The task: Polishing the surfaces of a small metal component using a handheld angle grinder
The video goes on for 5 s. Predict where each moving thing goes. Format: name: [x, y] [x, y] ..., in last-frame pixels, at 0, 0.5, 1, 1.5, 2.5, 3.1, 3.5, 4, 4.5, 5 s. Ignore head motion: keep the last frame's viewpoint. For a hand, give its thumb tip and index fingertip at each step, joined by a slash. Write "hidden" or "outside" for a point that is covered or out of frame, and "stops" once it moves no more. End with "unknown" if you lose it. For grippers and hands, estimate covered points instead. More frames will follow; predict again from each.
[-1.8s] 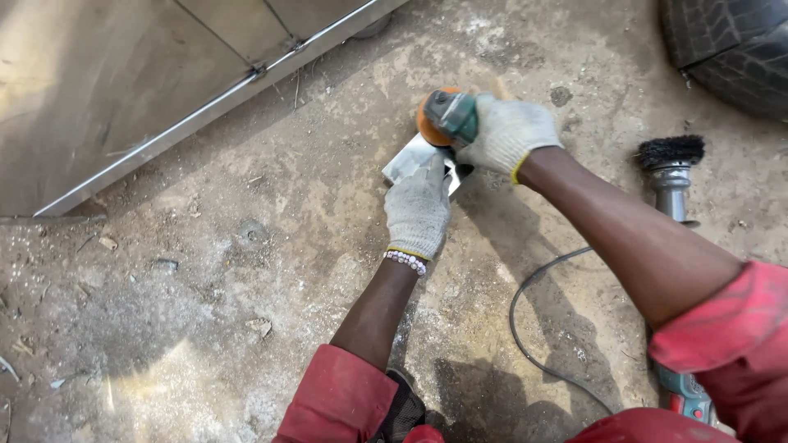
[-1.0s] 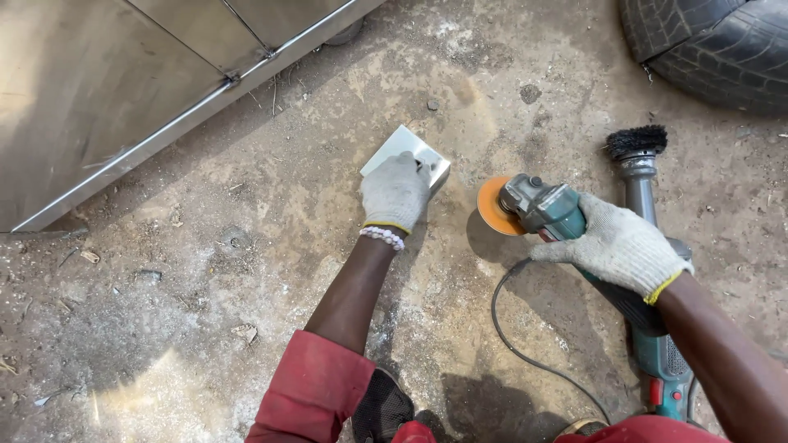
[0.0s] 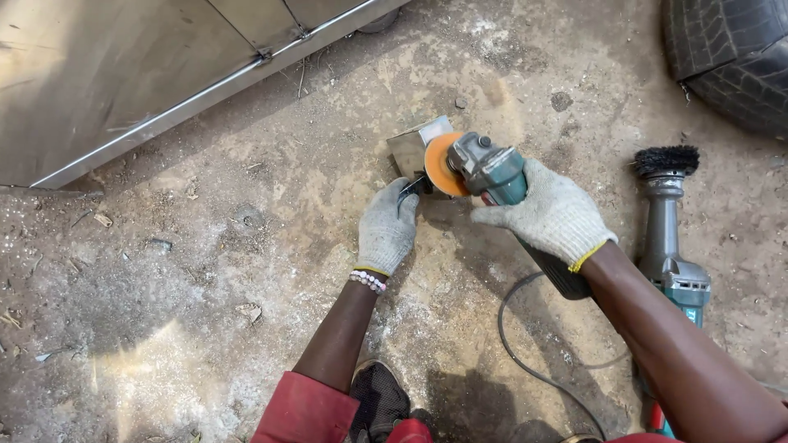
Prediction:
teal angle grinder with orange disc: [507, 187] [508, 174] [576, 185] [572, 252] [554, 266] [491, 250] [495, 245] [494, 248] [464, 252] [453, 246]
shiny metal box component with handle: [421, 155] [428, 160] [415, 157] [372, 166] [409, 243] [405, 241] [406, 240] [397, 241] [396, 237] [391, 237]
left hand: [412, 195]/[407, 179] [417, 195]/[412, 178] [401, 193]/[396, 183] [338, 192]/[359, 194] [399, 292]/[410, 280] [403, 279]/[421, 291] [403, 277]/[424, 293] [397, 277]/[411, 283] [401, 276]/[412, 277] [399, 275]/[413, 289]
right hand: [466, 214]/[509, 179] [453, 195]/[491, 171] [528, 194]/[554, 169] [533, 264]/[549, 244] [508, 292]/[559, 246] [480, 285]/[514, 247] [474, 279]/[512, 241] [466, 279]/[521, 240] [445, 283]/[490, 248] [437, 282]/[481, 244]

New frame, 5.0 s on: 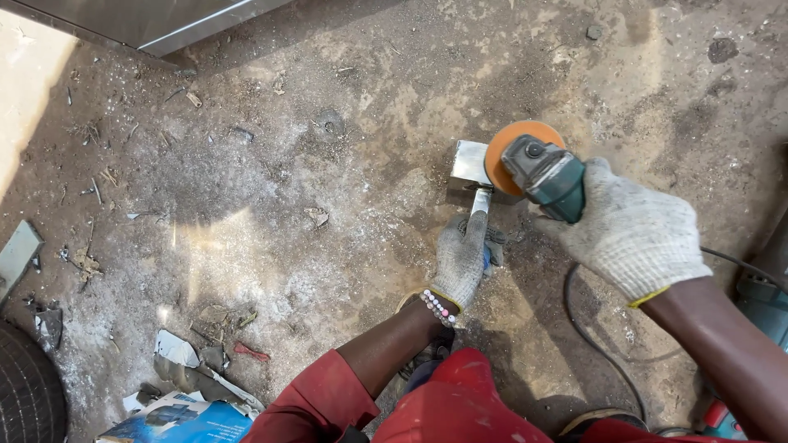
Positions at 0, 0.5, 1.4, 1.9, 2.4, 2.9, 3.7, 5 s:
teal angle grinder with orange disc: [558, 186] [541, 183] [549, 158] [516, 120] [518, 115] [522, 99] [508, 87] [509, 94]
shiny metal box component with handle: [480, 169] [468, 170] [466, 114] [438, 122] [435, 125] [460, 130] stops
left hand: [481, 209]/[489, 227] [481, 210]/[495, 235] [436, 149]/[436, 154] [439, 149]/[434, 178] [438, 150]/[437, 175] [433, 154]/[438, 169] [438, 154]/[437, 174] [440, 153]/[438, 171]
right hand: [531, 220]/[589, 191] [510, 214]/[566, 168] [523, 202]/[568, 154] [490, 163]/[541, 121] [492, 158]/[538, 108] [508, 134]/[556, 79] [485, 132]/[540, 71] [487, 136]/[540, 88]

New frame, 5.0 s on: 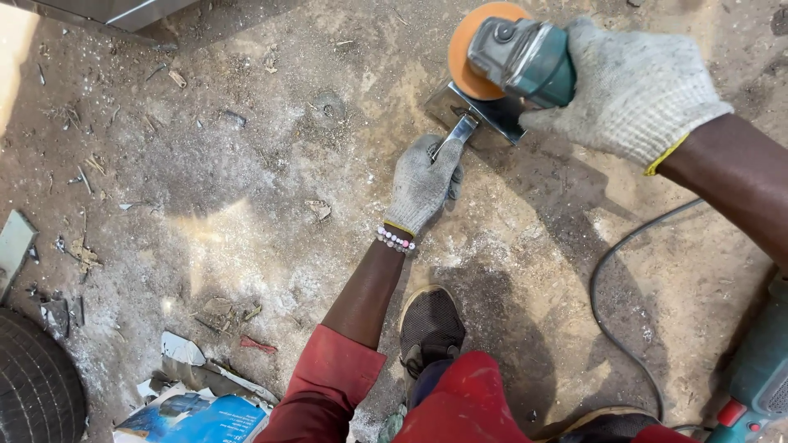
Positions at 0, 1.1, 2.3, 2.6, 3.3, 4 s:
teal angle grinder with orange disc: [544, 68] [556, 35] [575, 33] [590, 45] [585, 64] [605, 121]
shiny metal box component with handle: [478, 113] [490, 109] [496, 107] [495, 109] [489, 111] [483, 90]
right hand: [516, 119]/[581, 59] [535, 85]/[588, 43] [547, 94]/[592, 22] [543, 111]/[618, 27] [546, 127]/[609, 41] [580, 177]/[629, 125]

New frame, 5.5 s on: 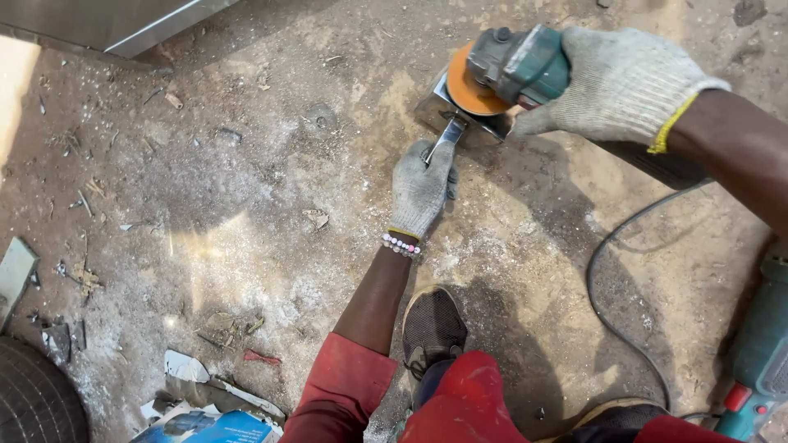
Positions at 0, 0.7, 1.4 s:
teal angle grinder with orange disc: [544, 69] [566, 67] [637, 111]
shiny metal box component with handle: [465, 111] [470, 108] [437, 95]
left hand: [449, 142]/[451, 159] [452, 142]/[453, 155] [414, 137]/[426, 152]
right hand: [501, 132]/[550, 66] [522, 123]/[574, 70] [604, 167]/[638, 142]

